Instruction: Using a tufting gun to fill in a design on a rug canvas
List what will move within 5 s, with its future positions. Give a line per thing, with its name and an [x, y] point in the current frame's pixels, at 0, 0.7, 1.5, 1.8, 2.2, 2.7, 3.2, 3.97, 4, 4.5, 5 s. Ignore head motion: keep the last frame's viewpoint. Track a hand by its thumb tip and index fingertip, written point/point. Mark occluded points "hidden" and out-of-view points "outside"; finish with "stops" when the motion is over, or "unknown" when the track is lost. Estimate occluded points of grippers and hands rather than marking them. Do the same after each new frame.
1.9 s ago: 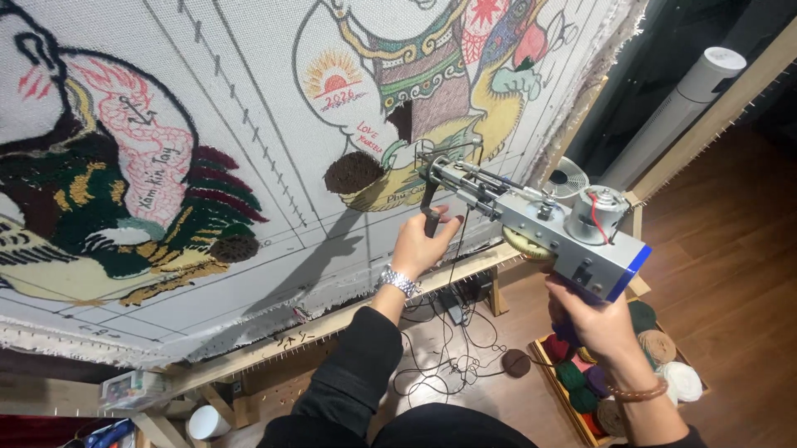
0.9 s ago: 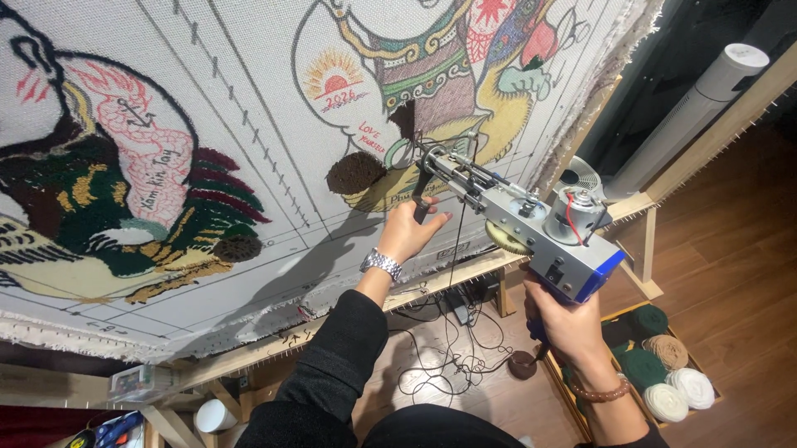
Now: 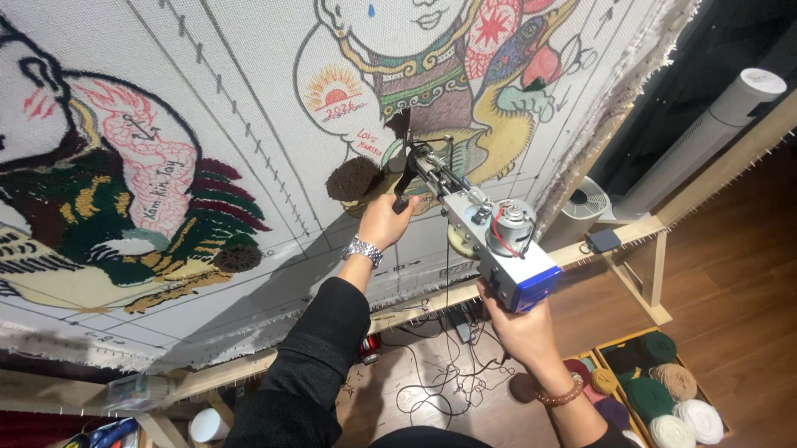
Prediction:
silver and blue tufting gun: [486, 233] [477, 221] [487, 217] [487, 213] [489, 210] [494, 207] [496, 200] [568, 233] [571, 236] [569, 251] [544, 253]
left hand: [415, 203]/[406, 215] [408, 186]/[388, 206] [407, 179]/[382, 199] [408, 174]/[383, 195] [407, 172]/[383, 193] [408, 163]/[381, 185] [405, 155]/[385, 173] [494, 209]/[493, 214] [495, 210]/[496, 215] [497, 234]/[485, 217] [484, 234]/[475, 226]
right hand: [479, 295]/[492, 273] [471, 285]/[479, 265] [475, 283]/[480, 265] [477, 279]/[481, 262] [480, 275]/[481, 258] [482, 270]/[483, 253] [484, 265]/[488, 246] [561, 298]/[570, 304] [565, 300]/[571, 305] [564, 316]/[569, 332] [544, 315]/[549, 302]

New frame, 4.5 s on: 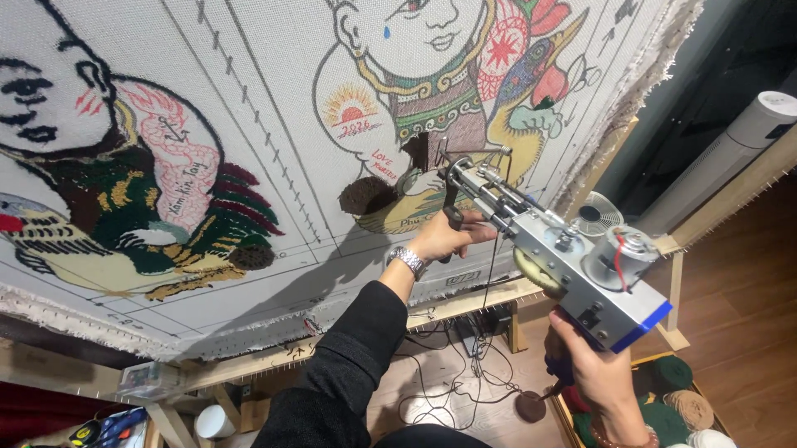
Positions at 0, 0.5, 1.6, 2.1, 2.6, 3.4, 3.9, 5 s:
silver and blue tufting gun: [560, 255] [539, 258] [506, 230] [489, 235] [500, 232] [495, 230] [497, 222] [501, 222]
left hand: [492, 236]/[484, 222] [482, 238]/[475, 231] [459, 207]/[451, 203] [450, 210]/[447, 224] [457, 212]/[449, 215] [451, 205]/[443, 206] [453, 200]/[441, 200] [456, 195]/[444, 190]
right hand: [552, 317]/[557, 333] [534, 317]/[541, 305] [494, 273]/[495, 258] [484, 293]/[500, 270] [489, 287]/[485, 279] [481, 279]/[490, 259] [481, 264]/[486, 248] [483, 269]/[493, 253]

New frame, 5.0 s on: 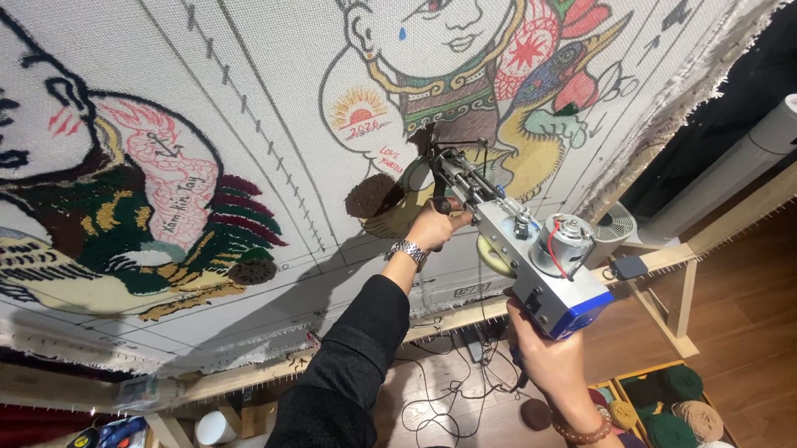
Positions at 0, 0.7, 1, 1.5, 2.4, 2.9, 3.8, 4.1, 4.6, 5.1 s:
silver and blue tufting gun: [526, 249] [533, 241] [533, 239] [540, 232] [591, 263] [623, 297] [573, 284] [569, 280] [552, 266] [537, 261]
left hand: [473, 214]/[459, 207] [475, 207]/[461, 200] [477, 206]/[477, 199] [476, 197]/[460, 187] [516, 229]/[501, 221] [539, 258]/[526, 248] [510, 267]/[492, 249] [507, 258]/[489, 244] [494, 244]/[478, 234] [484, 235]/[469, 226]
right hand: [511, 310]/[520, 290] [515, 306]/[522, 283] [516, 304]/[522, 283] [520, 292]/[524, 274] [586, 335]/[591, 331] [619, 373]/[612, 362] [576, 359]/[582, 361] [569, 352]/[576, 353] [549, 339]/[554, 331] [533, 327]/[538, 310]

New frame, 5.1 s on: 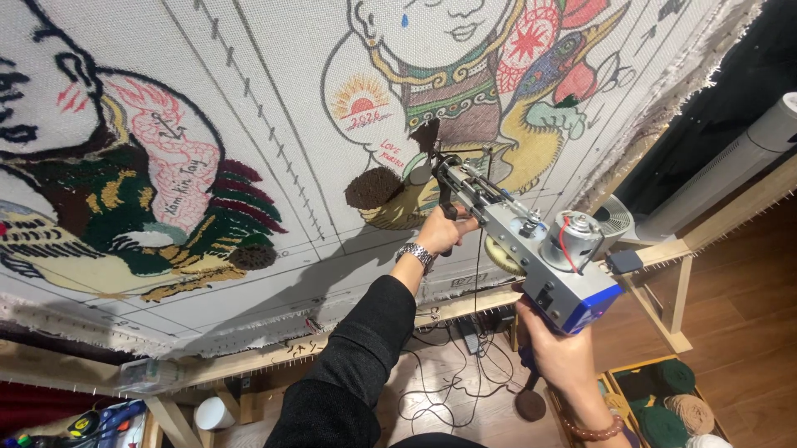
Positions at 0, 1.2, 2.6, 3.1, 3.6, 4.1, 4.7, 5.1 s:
silver and blue tufting gun: [529, 244] [515, 233] [525, 222] [533, 216] [538, 209] [552, 215] [621, 256] [634, 266]
left hand: [479, 220]/[465, 212] [453, 209]/[466, 204] [474, 191]/[471, 191] [461, 192]/[472, 185] [479, 179]/[483, 172] [485, 189]/[466, 183] [540, 225]/[530, 229] [541, 239]/[534, 238]
right hand: [522, 305]/[528, 289] [501, 285]/[511, 265] [508, 278]/[518, 263] [511, 276]/[519, 261] [517, 273]/[517, 272] [531, 284]/[534, 274] [618, 330]/[631, 347] [637, 345]/[652, 356]

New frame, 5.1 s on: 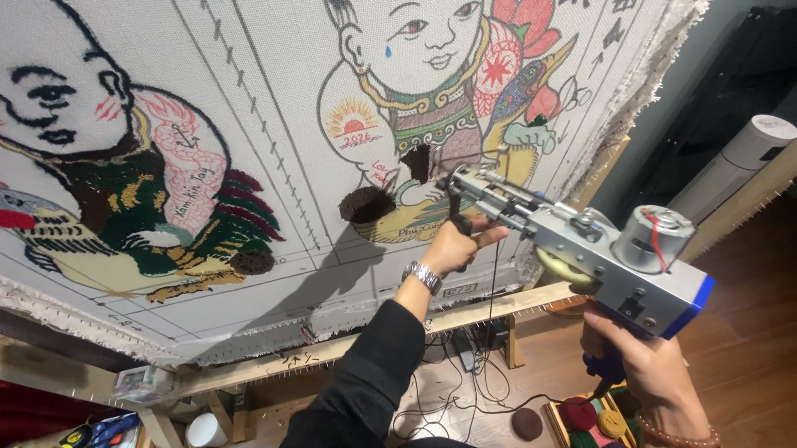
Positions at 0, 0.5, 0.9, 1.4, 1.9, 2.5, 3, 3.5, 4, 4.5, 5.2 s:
silver and blue tufting gun: [583, 249] [504, 273] [488, 271] [482, 271] [472, 273] [484, 269] [510, 282] [539, 285] [561, 277] [567, 281] [529, 275]
left hand: [505, 229]/[502, 231] [442, 259]/[439, 251] [424, 277]/[422, 271] [429, 290]/[428, 286] [424, 291]/[424, 289] [425, 282]/[424, 282] [427, 291]/[427, 285] [459, 285]/[438, 274] [473, 258]/[452, 245] [470, 254]/[449, 257] [446, 251]/[423, 252]
right hand: [584, 316]/[597, 326] [566, 296]/[536, 273] [519, 348]/[523, 355] [650, 252]/[636, 247] [582, 161]/[566, 157] [548, 276]/[521, 273] [518, 320]/[528, 331] [539, 321]/[549, 335] [560, 332]/[552, 340] [544, 336]/[549, 342] [527, 324]/[533, 327]

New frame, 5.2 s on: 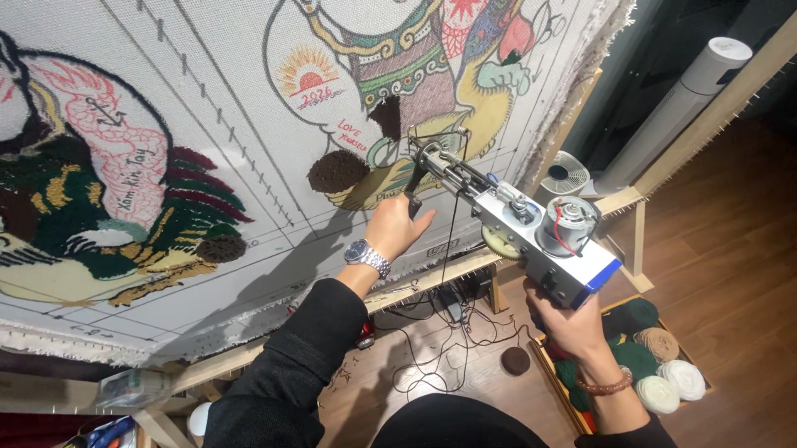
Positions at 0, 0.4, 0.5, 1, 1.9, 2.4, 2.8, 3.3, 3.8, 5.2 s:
silver and blue tufting gun: [523, 230] [515, 225] [514, 225] [494, 214] [461, 197] [462, 190] [464, 190] [466, 185] [468, 178] [471, 164]
left hand: [433, 216]/[409, 219] [424, 212]/[401, 218] [424, 213]/[400, 218] [407, 198]/[387, 206] [373, 164]/[361, 174] [370, 152]/[354, 158] [369, 147]/[352, 155] [368, 142]/[352, 141] [366, 134]/[349, 138] [364, 119]/[346, 123]
right hand: [529, 282]/[534, 285] [522, 273]/[527, 290] [523, 270]/[525, 291] [497, 278]/[515, 247] [452, 255]/[468, 234] [450, 248]/[458, 231] [484, 240]/[458, 232] [450, 241]/[458, 221] [452, 239]/[459, 219] [457, 230]/[461, 211]

